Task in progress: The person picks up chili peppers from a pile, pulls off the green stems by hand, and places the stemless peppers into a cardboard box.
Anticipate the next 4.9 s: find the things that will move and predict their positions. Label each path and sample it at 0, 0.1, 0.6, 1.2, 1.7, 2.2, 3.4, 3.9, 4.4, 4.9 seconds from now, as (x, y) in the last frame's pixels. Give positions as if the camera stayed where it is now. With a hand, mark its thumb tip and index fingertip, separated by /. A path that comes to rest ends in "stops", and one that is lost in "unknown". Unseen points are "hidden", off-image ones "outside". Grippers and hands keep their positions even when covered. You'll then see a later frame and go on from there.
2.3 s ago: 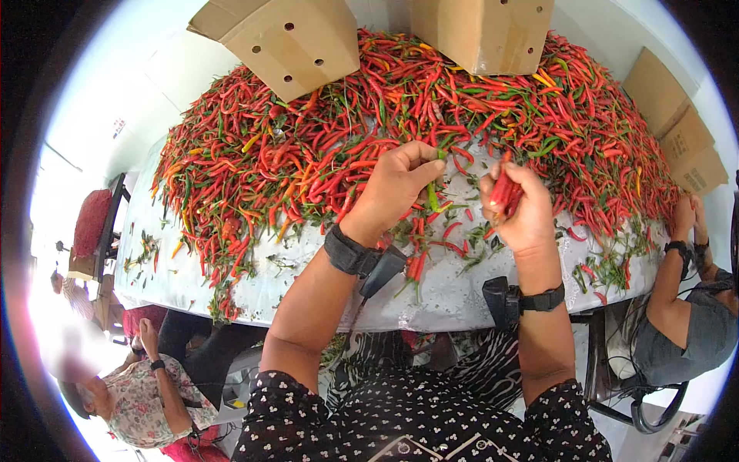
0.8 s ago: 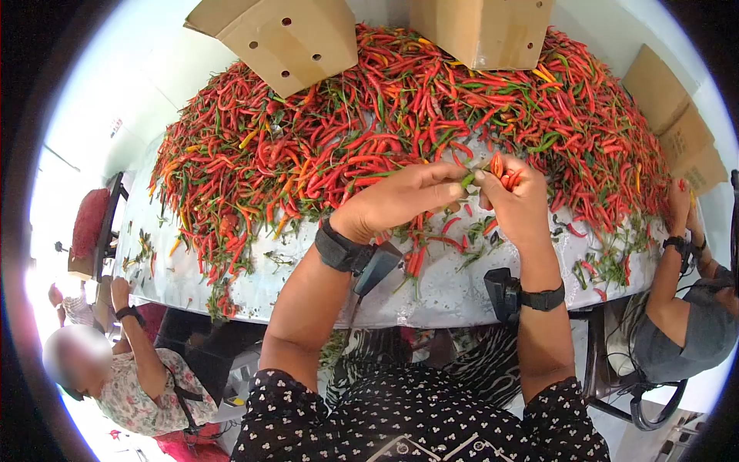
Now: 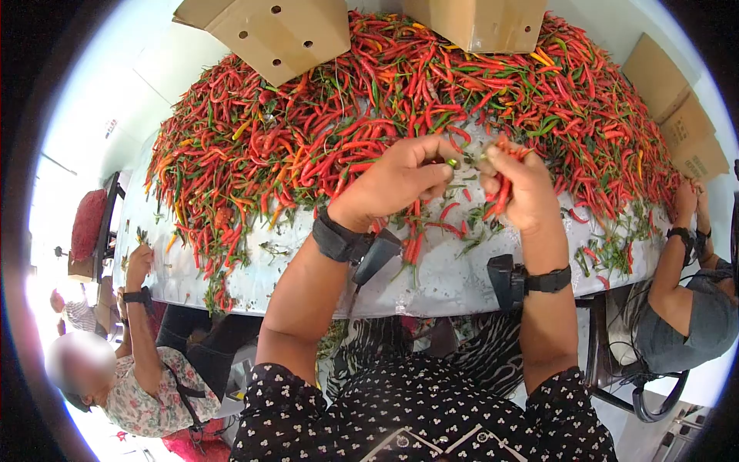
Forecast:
green chili pepper: (450, 164) (437, 168) (439, 182) (441, 197) (430, 157) (445, 160) (437, 146) (439, 149) (438, 152) (414, 251)
bunch of red chili peppers: (503, 182) (515, 171) (513, 170) (503, 176) (497, 180) (488, 177) (491, 182) (478, 188) (475, 193) (495, 178)
left hand: (451, 172)/(460, 172) (442, 173)/(449, 170) (426, 204)/(422, 189) (450, 212)/(436, 197) (446, 174)/(445, 170) (458, 173)/(458, 170) (448, 154)/(457, 156) (454, 154)/(456, 159) (448, 160)/(443, 153) (422, 266)/(412, 246)
right hand: (491, 149)/(486, 148) (501, 143)/(500, 145) (494, 147)/(494, 148) (496, 139)/(495, 150) (487, 145)/(482, 148) (468, 159)/(467, 162) (471, 161)/(469, 164) (459, 174)/(457, 181) (455, 176)/(451, 180) (492, 147)/(488, 157)

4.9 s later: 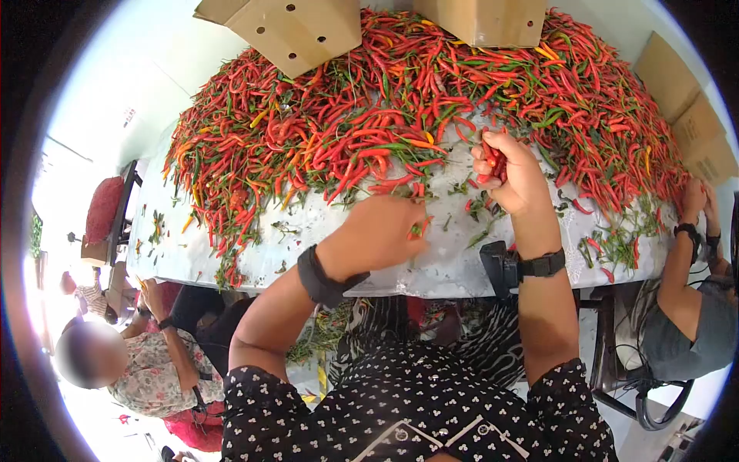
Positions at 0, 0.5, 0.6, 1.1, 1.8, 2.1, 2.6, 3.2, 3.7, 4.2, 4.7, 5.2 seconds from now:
green chili pepper: (416, 230) (409, 204) (400, 183) (408, 177) (436, 199) (434, 192) (430, 179) (416, 161) (403, 146) (408, 157) (375, 147) (388, 157)
bunch of red chili peppers: (494, 162) (494, 167) (483, 173) (471, 168) (534, 150) (563, 146) (516, 157) (508, 154) (477, 175) (446, 190) (427, 186) (437, 174)
slim red chili pepper: hidden hidden hidden hidden (498, 267) (511, 255) (456, 160) hidden hidden hidden hidden hidden
left hand: (422, 245)/(413, 226) (417, 212)/(412, 200) (418, 193)/(417, 188) (438, 189)/(433, 194) (448, 216)/(441, 200) (497, 264)/(488, 248) (446, 188)/(437, 183) (431, 209)/(433, 198) (421, 152)/(424, 155) (427, 169)/(430, 171) (398, 151)/(399, 149) (409, 172)/(412, 167)
right hand: (490, 132)/(487, 141) (485, 136)/(483, 140) (468, 147)/(465, 151) (453, 161)/(451, 162) (539, 120)/(529, 129) (573, 119)/(564, 122) (511, 129)/(502, 127) (512, 123)/(509, 131) (469, 148)/(461, 152) (429, 180)/(430, 186) (411, 178)/(415, 186) (418, 182)/(426, 182)

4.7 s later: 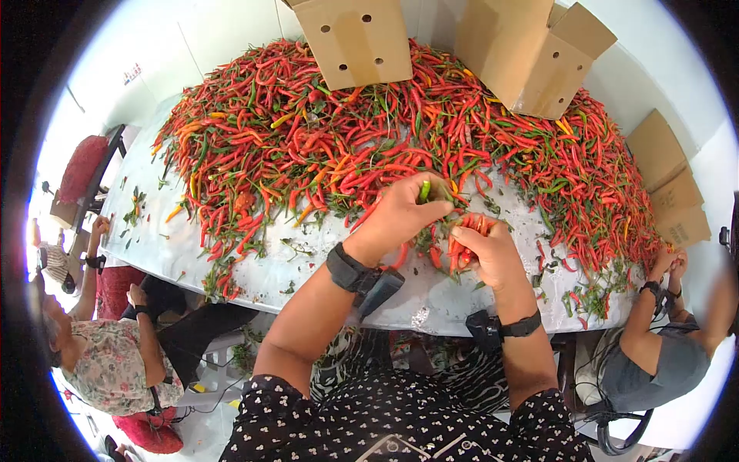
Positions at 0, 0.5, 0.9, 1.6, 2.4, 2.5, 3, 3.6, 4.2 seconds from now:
green chili pepper: (424, 191) (434, 202) (439, 205) (441, 205) (437, 202) (433, 196) (426, 189) (423, 184) (409, 170)
bunch of red chili peppers: (466, 238) (473, 228) (479, 224) (477, 228) (479, 221) (487, 217) (632, 16) hidden hidden
left hand: (446, 201)/(445, 198) (453, 222)/(453, 217) (452, 217)/(455, 211) (445, 214)/(444, 208) (444, 213)/(441, 209) (444, 209)/(441, 209) (441, 195)/(436, 200) (437, 192)/(433, 196) (423, 171)/(421, 183)
right hand: (454, 228)/(454, 235) (455, 231)/(460, 232) (467, 229)/(476, 228) (463, 228)/(470, 236) (466, 225)/(476, 220) (473, 222)/(482, 219) (620, 1)/(624, 5) (589, 23)/(592, 11) (584, 26)/(590, 3)

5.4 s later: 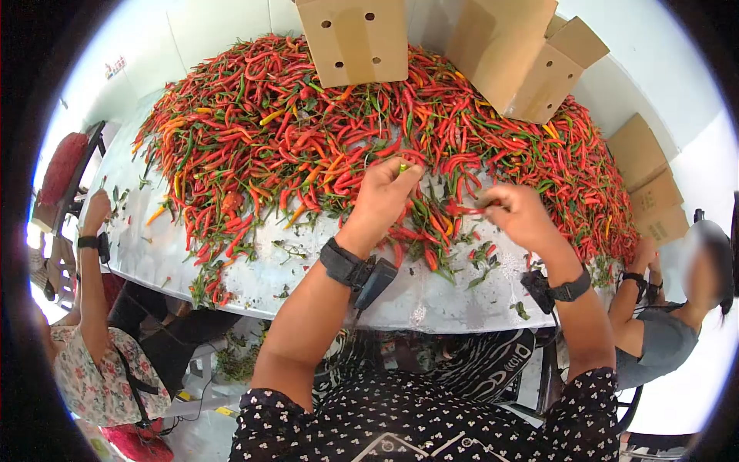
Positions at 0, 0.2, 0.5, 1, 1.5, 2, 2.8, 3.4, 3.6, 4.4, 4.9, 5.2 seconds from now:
green chili pepper: (404, 167) (421, 183) (436, 200) (439, 204) (454, 239) (436, 198) hidden hidden (464, 183) (458, 197) (462, 207) (465, 206)
bunch of red and orange chili peppers: (468, 210) (490, 198) (482, 202) (491, 196) (499, 191) (456, 193) hidden hidden hidden (503, 194) (508, 194) (517, 197)
red chili pepper: hidden hidden hidden hidden hidden hidden hidden (476, 172) (481, 186) (469, 190) (471, 202) (476, 202)
left hand: (417, 167)/(417, 179) (438, 189)/(437, 191) (455, 217)/(453, 209) (456, 213)/(452, 224) (470, 251)/(466, 252) (455, 206)/(455, 204) (462, 166)/(446, 153) (483, 188)/(475, 193) (488, 195)/(480, 202) (482, 210)/(479, 209) (487, 224)/(479, 220) (499, 231)/(493, 222)
right hand: (490, 212)/(482, 209) (510, 194)/(503, 188) (507, 195)/(504, 187) (478, 204)/(472, 197) (492, 200)/(478, 204) (445, 227)/(462, 225) (539, 187)/(532, 197) (501, 200)/(490, 202) (484, 213)/(477, 211) (497, 203)/(496, 198) (506, 202)/(499, 198) (508, 196)/(500, 189)

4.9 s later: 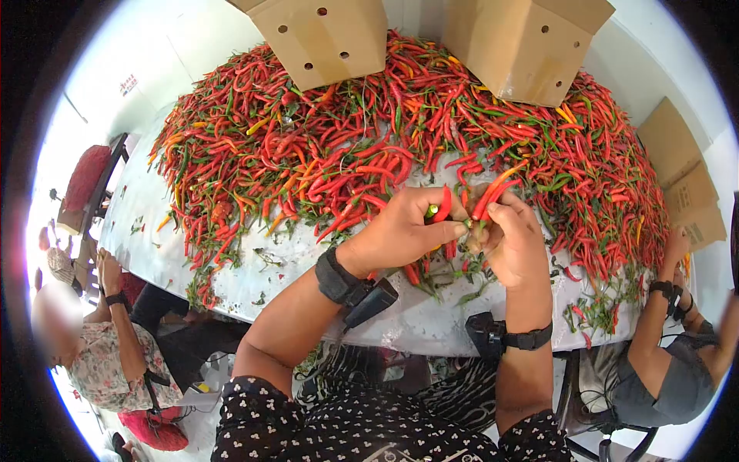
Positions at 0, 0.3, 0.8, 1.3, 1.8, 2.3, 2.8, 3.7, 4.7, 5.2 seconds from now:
green chili pepper: (432, 211) (433, 211) (429, 204) (429, 205) (430, 222) (437, 241) (417, 210) (406, 204) (409, 204) (419, 215)
bunch of red and orange chili peppers: (494, 193) (507, 196) (492, 205) (495, 205) (512, 204) (508, 221) (495, 213) (491, 220) (488, 225) (484, 226)
curved yellow chili pepper: hidden hidden hidden hidden hidden hidden (456, 204) (461, 249) stops
red chili pepper: (445, 204) (447, 204) (442, 193) (441, 195) (444, 220) (452, 242) (429, 210) (413, 197) (419, 203) (430, 207)
left hand: (464, 232)/(456, 227) (476, 241)/(472, 230) (464, 215)/(464, 214) (460, 220)/(456, 221) (462, 249)/(453, 252) (438, 253)/(433, 234) (443, 231)/(435, 218) (441, 213)/(438, 205) (441, 215)/(438, 207) (436, 218)/(437, 213)
right hand: (491, 203)/(482, 198) (493, 195)/(485, 186) (475, 204)/(471, 191) (487, 202)/(476, 190) (521, 187)/(504, 198) (510, 192)/(500, 198) (477, 205)/(473, 209) (463, 218)/(454, 216) (463, 224)/(464, 214) (459, 224)/(459, 216)

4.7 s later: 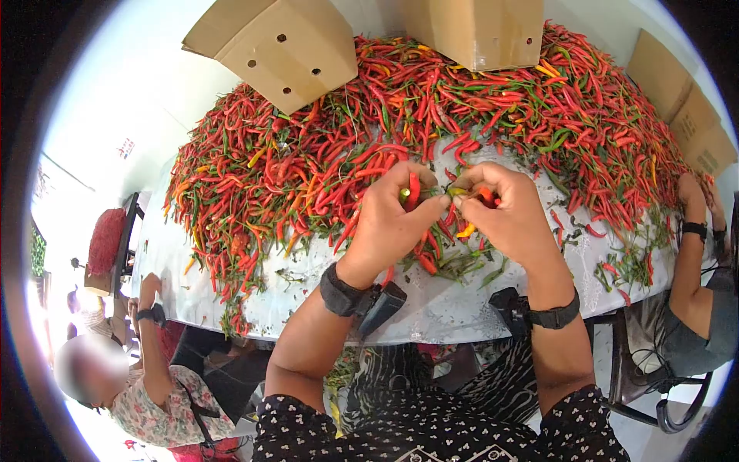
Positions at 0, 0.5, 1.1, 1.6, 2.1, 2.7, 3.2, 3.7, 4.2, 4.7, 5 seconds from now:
green chili pepper: (404, 194) (417, 202) (412, 200) (405, 196) (409, 196) (415, 225) (414, 218) (405, 202) (414, 205) (427, 209) (418, 209)
bunch of red and orange chili peppers: (487, 196) (484, 198) (490, 188) (493, 186) (490, 190) (496, 197) (487, 205) (487, 206) (491, 198) (486, 206) (487, 212)
curved yellow chili pepper: (466, 229) (464, 231) (473, 225) (479, 229) (477, 230) (481, 201) hidden hidden hidden hidden hidden
red chili pepper: (413, 191) (425, 192) (423, 194) (413, 187) (416, 184) (432, 223) (429, 213) (419, 196) (425, 185) (441, 194) (434, 196)
orange-red chili pepper: hidden hidden hidden hidden hidden hidden hidden hidden (443, 214) (438, 233) (444, 219)
left hand: (438, 197)/(433, 190) (433, 202)/(435, 196) (442, 203)/(442, 192) (436, 204)/(437, 200) (444, 203)/(444, 205) (425, 238)/(408, 224) (426, 234)/(406, 223) (414, 214)/(405, 208) (433, 216)/(440, 224) (453, 223)/(455, 221) (443, 224)/(451, 219)
right hand: (462, 201)/(461, 191) (457, 202)/(457, 194) (460, 194)/(457, 193) (464, 196)/(458, 193) (459, 201)/(453, 190) (483, 174)/(474, 166) (459, 190)/(466, 197) (465, 186)/(461, 194) (461, 186)/(461, 187) (452, 195)/(456, 206) (462, 196)/(462, 214)

